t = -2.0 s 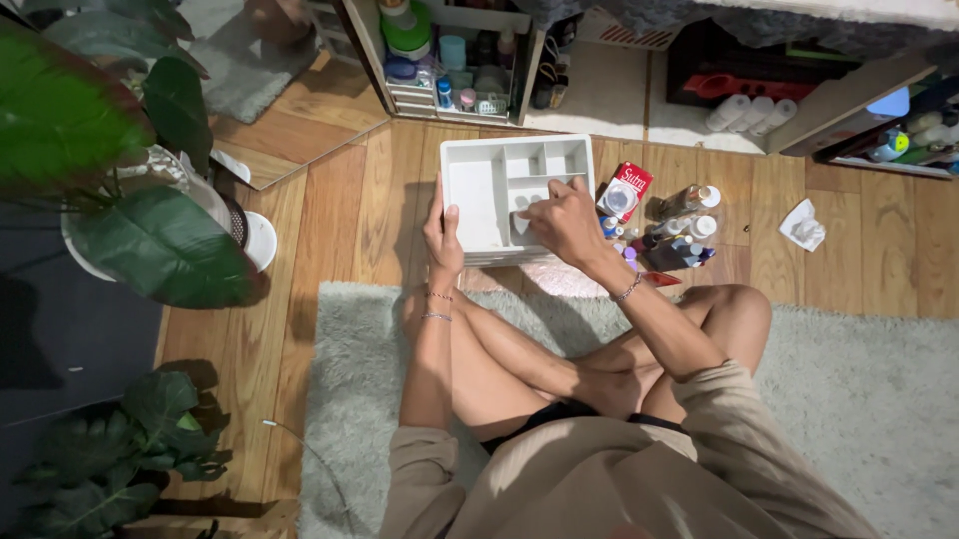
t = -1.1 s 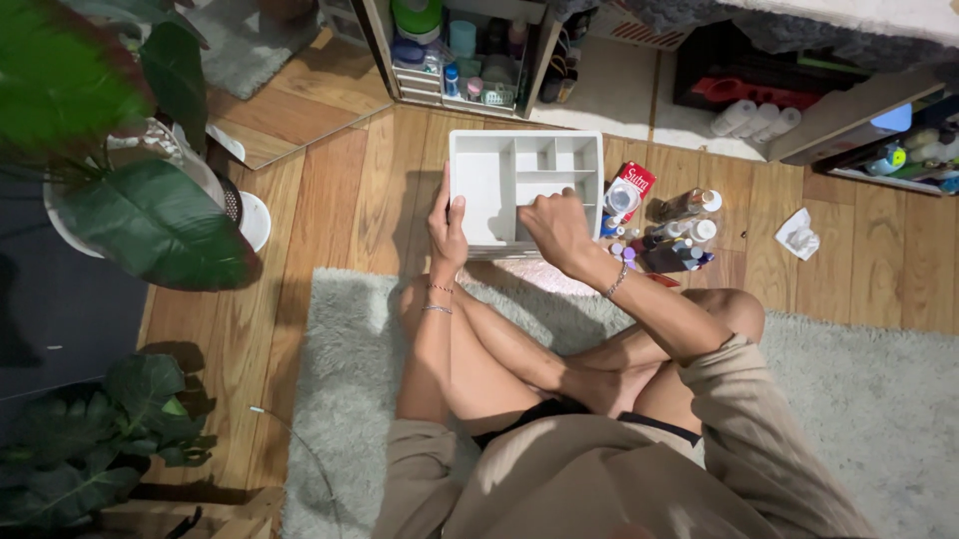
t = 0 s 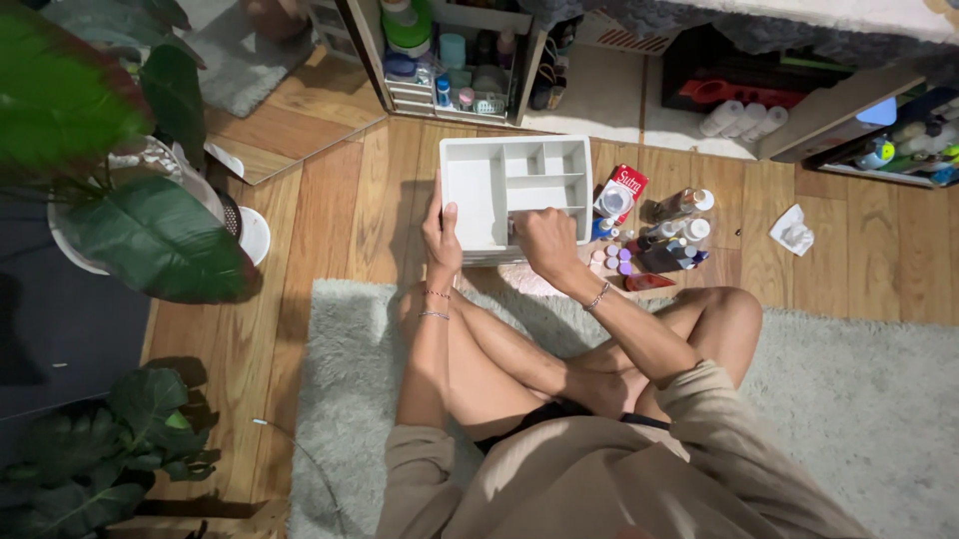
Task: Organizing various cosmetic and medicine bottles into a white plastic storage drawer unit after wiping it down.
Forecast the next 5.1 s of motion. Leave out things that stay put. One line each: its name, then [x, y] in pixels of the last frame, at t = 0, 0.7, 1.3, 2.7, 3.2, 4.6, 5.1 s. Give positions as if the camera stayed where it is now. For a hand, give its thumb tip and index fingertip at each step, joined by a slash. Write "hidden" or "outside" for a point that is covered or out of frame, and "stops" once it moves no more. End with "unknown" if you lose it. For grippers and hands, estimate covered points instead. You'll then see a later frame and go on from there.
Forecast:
crumpled white tissue: hidden hidden [564, 202] [558, 225] [553, 234] [565, 220] [556, 234]
right hand: [524, 227]/[523, 230] [533, 223]/[537, 225] [576, 195]/[609, 199] [578, 225]/[580, 230] [563, 234]/[561, 233] [578, 225]/[582, 229] [566, 231]/[562, 231]

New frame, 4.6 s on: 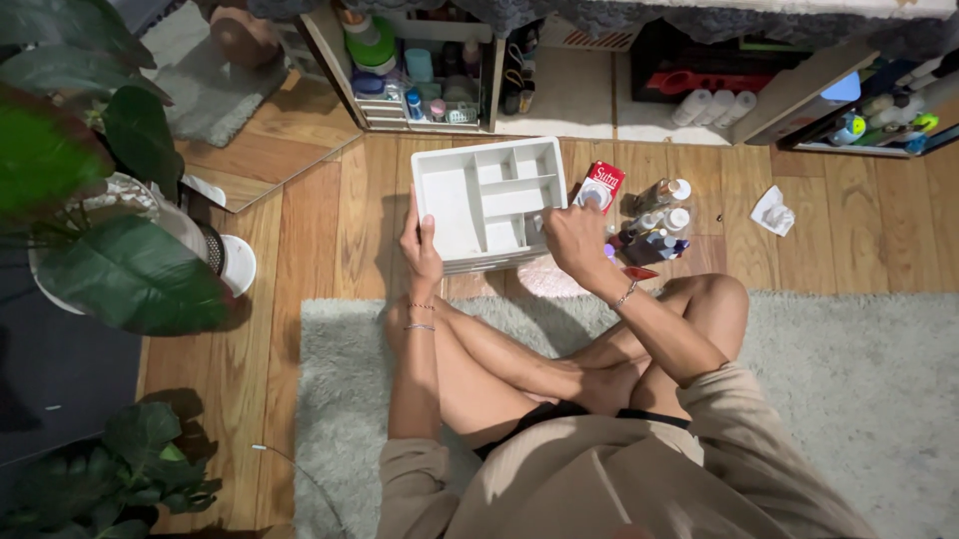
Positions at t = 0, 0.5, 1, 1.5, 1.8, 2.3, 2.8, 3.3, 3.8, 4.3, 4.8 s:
crumpled white tissue: [538, 223] [530, 237] hidden hidden hidden hidden hidden [564, 216] [529, 237] [551, 184] [532, 233]
right hand: [551, 227]/[555, 231] [539, 235]/[536, 234] [567, 221]/[569, 235] [538, 227]/[546, 230] [541, 226]/[544, 225] [549, 230]/[547, 229] [536, 238]/[544, 234] [574, 215]/[584, 205] [545, 239]/[525, 233] [555, 204]/[559, 209] [552, 239]/[553, 239]

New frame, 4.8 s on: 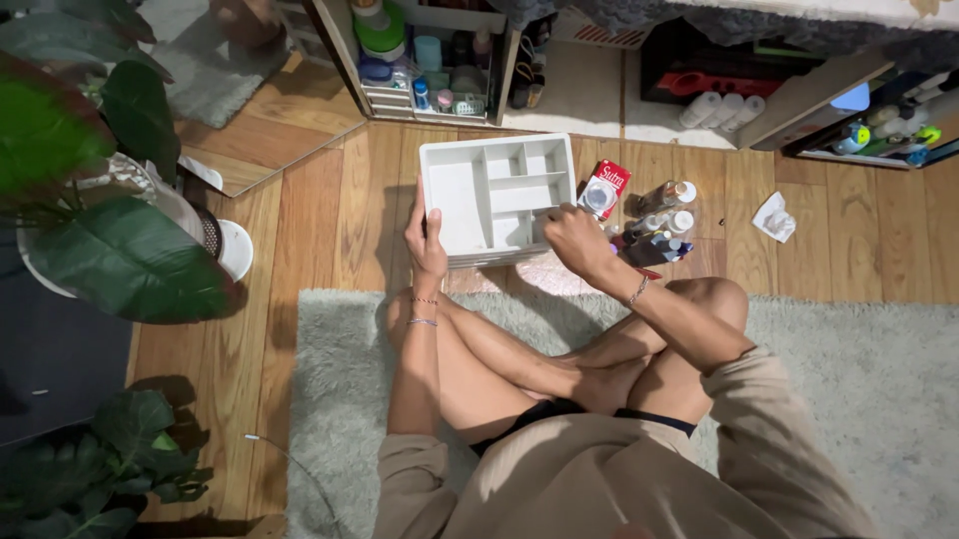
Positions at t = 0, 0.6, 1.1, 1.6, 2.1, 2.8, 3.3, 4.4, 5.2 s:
crumpled white tissue: [542, 228] [543, 228] [538, 229] [526, 190] [501, 203] [517, 177] [504, 201] [507, 199] [534, 198]
right hand: [562, 234]/[564, 234] [572, 234]/[565, 234] [558, 235]/[537, 233] [543, 192]/[533, 185] [516, 214]/[493, 195] [542, 175]/[528, 165] [519, 206]/[496, 202] [529, 192]/[511, 191] [501, 229]/[569, 240]

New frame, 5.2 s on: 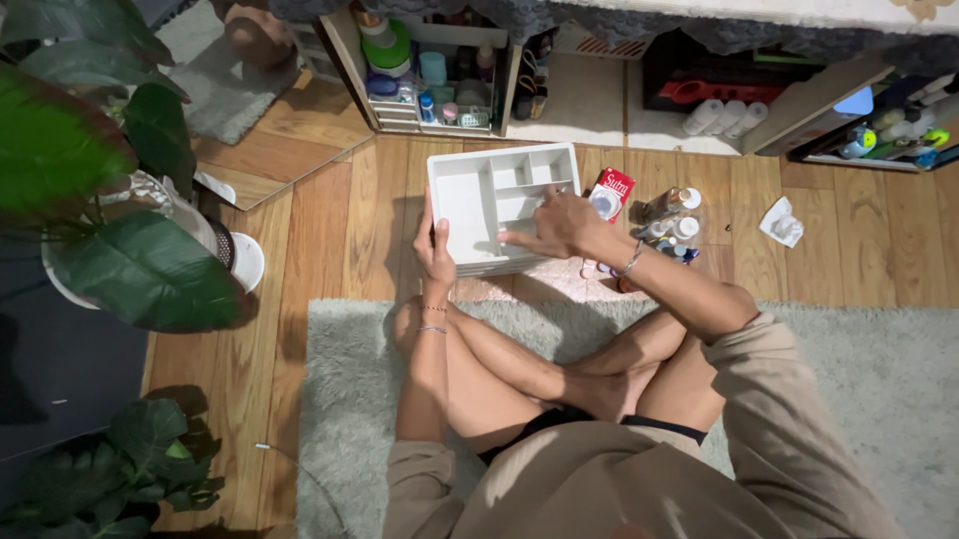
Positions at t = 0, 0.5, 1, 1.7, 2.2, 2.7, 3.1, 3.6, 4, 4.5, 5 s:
crumpled white tissue: [536, 205] [515, 206] [506, 201] [549, 199] [553, 202] [513, 210] [515, 195] [527, 210] [514, 236] [536, 220] [502, 183]
right hand: [505, 236]/[573, 246] [487, 253]/[527, 232] [477, 248]/[500, 200] [503, 239]/[558, 221] [519, 247]/[564, 223] [491, 237]/[505, 212] [533, 192]/[521, 189] [515, 214]/[509, 211] [525, 253]/[507, 246] [533, 229]/[526, 215] [518, 201]/[506, 187]

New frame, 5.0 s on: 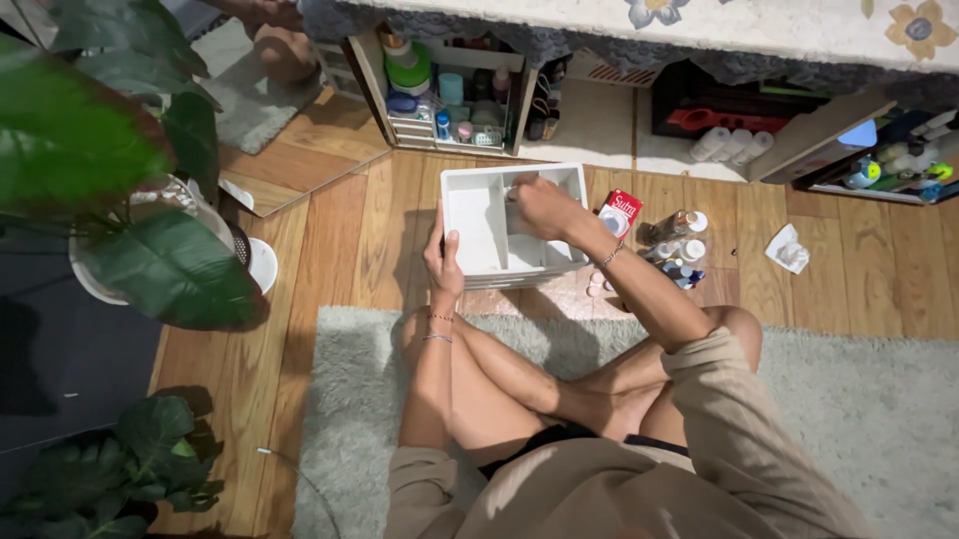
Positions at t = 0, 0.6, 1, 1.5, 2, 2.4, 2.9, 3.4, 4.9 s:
right hand: [529, 217]/[517, 203] [530, 220]/[508, 199] [536, 216]/[509, 196] [534, 211]/[542, 216] [539, 213]/[549, 211] [530, 186]/[508, 189] [535, 189]/[518, 188] [539, 229]/[546, 216] [524, 176]/[524, 182]

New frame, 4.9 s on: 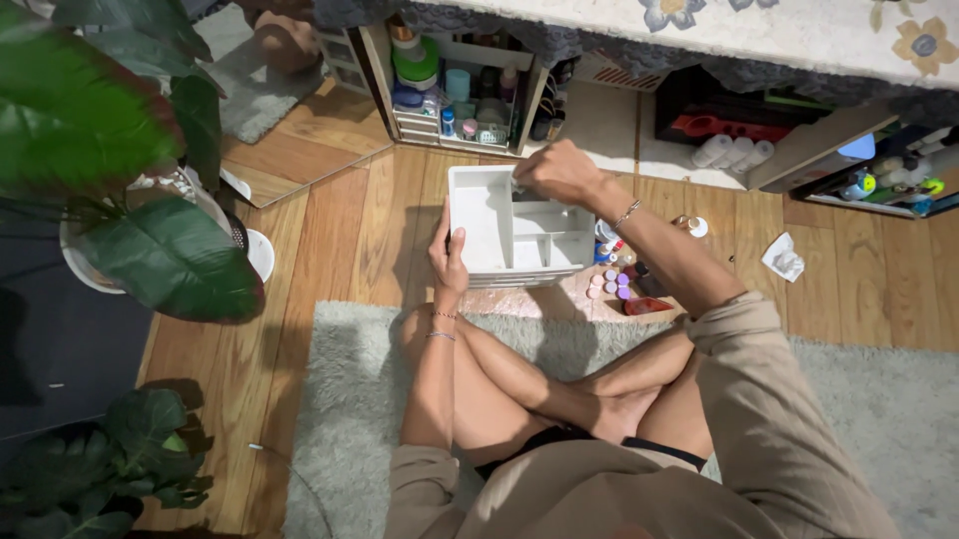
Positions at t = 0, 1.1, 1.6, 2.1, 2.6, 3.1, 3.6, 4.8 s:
crumpled white tissue: [521, 187] [619, 281] [689, 248] [773, 251] stops
flat white tissue sheet: hidden hidden hidden outside outside outside hidden [476, 211]
right hand: [531, 175]/[530, 180] [635, 282]/[635, 273] [710, 257]/[720, 247] [853, 170]/[878, 154] outside outside unknown

